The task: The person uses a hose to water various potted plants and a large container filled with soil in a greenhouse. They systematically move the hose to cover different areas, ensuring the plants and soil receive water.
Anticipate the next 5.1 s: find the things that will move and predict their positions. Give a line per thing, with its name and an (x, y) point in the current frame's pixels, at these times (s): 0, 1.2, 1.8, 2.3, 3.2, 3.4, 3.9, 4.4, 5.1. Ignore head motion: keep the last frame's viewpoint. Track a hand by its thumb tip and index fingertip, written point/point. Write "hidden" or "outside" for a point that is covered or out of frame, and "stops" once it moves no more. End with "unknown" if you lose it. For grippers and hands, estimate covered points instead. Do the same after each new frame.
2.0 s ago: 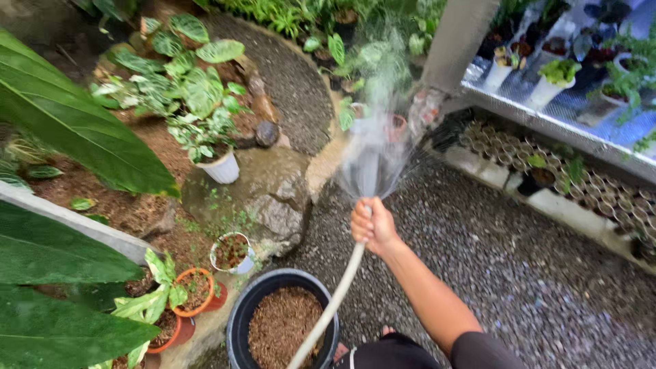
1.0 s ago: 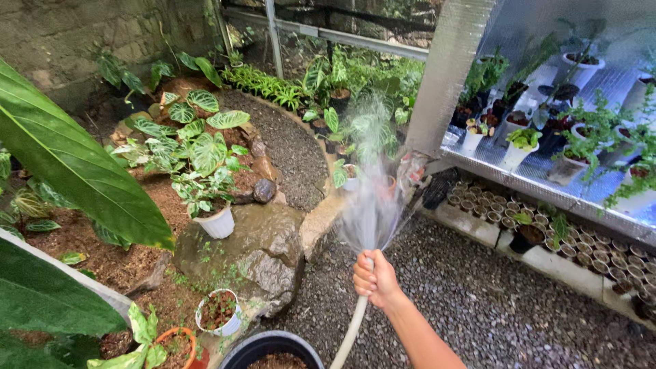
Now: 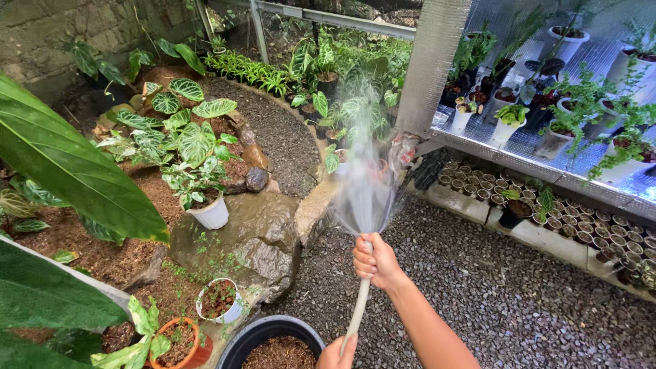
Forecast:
white garden hose: (361, 302) (360, 313) (366, 315) (378, 323) (343, 348) (328, 362) outside outside outside
left hand: (354, 337)/(354, 346) (351, 351)/(351, 366) (360, 352)/(358, 362) (375, 360)/outside outside outside outside outside outside
right hand: (365, 235)/(371, 251) (367, 243)/(373, 260) (363, 245)/(371, 261) (374, 250)/(385, 267) (345, 271)/(354, 290) (330, 283)/(338, 303) (296, 324)/(302, 346) (288, 365)/outside outside

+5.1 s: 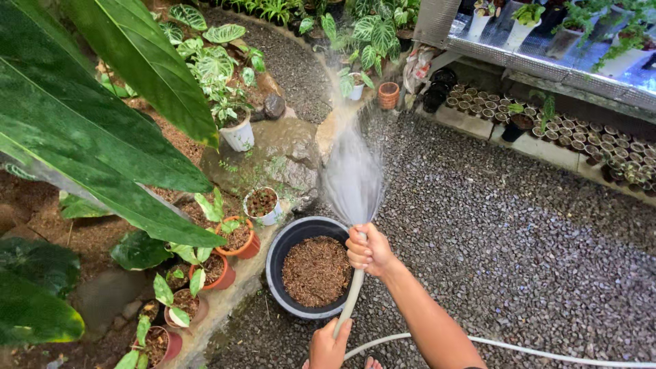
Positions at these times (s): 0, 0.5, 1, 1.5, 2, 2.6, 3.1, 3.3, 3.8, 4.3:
white garden hose: (354, 292) (322, 314) (303, 326) (309, 320) (311, 316) (299, 312) (311, 315) (313, 312) (315, 314) (310, 337)
left hand: (347, 321)/(343, 328) (284, 316)/(279, 310) (193, 307)/(198, 294) (245, 255)/(267, 245) (284, 279)/(302, 279) (280, 338)/(277, 361) (293, 343)/(287, 365) (294, 341)/(289, 367) (301, 339)/(298, 365) (199, 368)/outside
right hand: (358, 225)/(366, 243) (327, 242)/(333, 261) (302, 258)/(309, 273) (319, 247)/(320, 264) (327, 245)/(331, 265) (318, 244)/(323, 265) (328, 247)/(332, 267) (329, 246)/(334, 265) (326, 248)/(331, 267) (327, 254)/(330, 272)

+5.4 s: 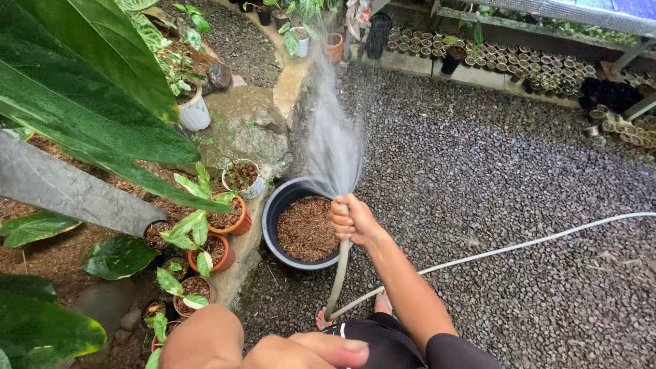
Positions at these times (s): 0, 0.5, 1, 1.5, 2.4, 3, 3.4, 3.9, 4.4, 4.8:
white garden hose: (341, 268) (340, 270) (338, 263) (338, 259) (335, 244) stops
left hand: outside (248, 324)/(250, 292) (326, 266)/(342, 292) (326, 268)/(333, 296) (332, 258)/(337, 282) stops
right hand: (339, 197)/(349, 213) (337, 199)/(347, 216) (333, 196)/(341, 213) (334, 197)/(343, 214) (326, 187)/(334, 204) stops

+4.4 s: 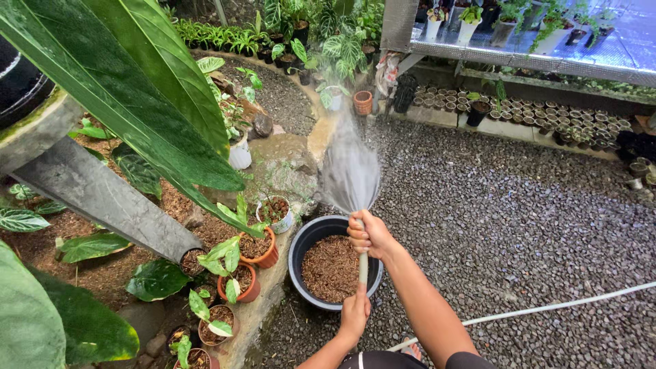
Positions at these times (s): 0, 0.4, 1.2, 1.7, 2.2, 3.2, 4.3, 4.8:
white garden hose: (364, 270) (363, 270) (359, 270) (359, 271) (356, 271) (353, 270) stops

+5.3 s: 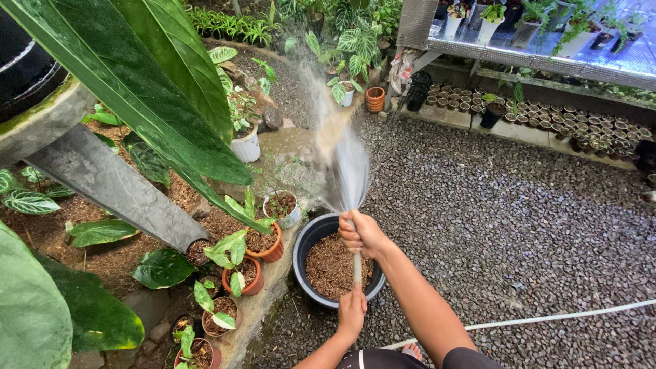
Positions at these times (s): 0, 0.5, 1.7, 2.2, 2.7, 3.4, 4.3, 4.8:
white garden hose: (358, 270) (359, 270) (364, 267) (365, 267) (366, 265) (372, 246) stops
left hand: (355, 284)/(361, 309) (356, 285)/(362, 308) (362, 282)/(363, 307) (361, 282)/(363, 307) (362, 280)/(363, 305) (367, 265)/(369, 293) stops
right hand: (344, 214)/(352, 228) (351, 213)/(358, 227) (365, 210)/(374, 226) (364, 209)/(373, 225) (365, 206)/(374, 223) (375, 181)/(385, 199) stops

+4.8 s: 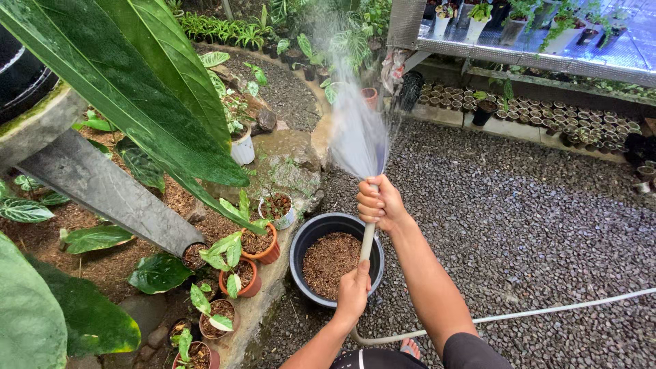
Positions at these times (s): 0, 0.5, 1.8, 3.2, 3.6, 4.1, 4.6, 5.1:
white garden hose: (367, 243) (366, 243) (361, 248) (358, 248) (361, 250) (362, 251) (362, 257) (369, 245)
left hand: (363, 262)/(366, 289) (362, 262)/(364, 290) (358, 268)/(363, 294) (352, 269)/(358, 297) (354, 271)/(360, 300) (356, 273)/(362, 301) (355, 277)/(361, 305) (364, 266)/(370, 294)
right hand: (370, 178)/(379, 195) (370, 178)/(378, 196) (358, 184)/(368, 202) (363, 179)/(371, 198) (366, 183)/(374, 200) (368, 184)/(376, 203) (367, 190)/(374, 207) (374, 179)/(381, 197)

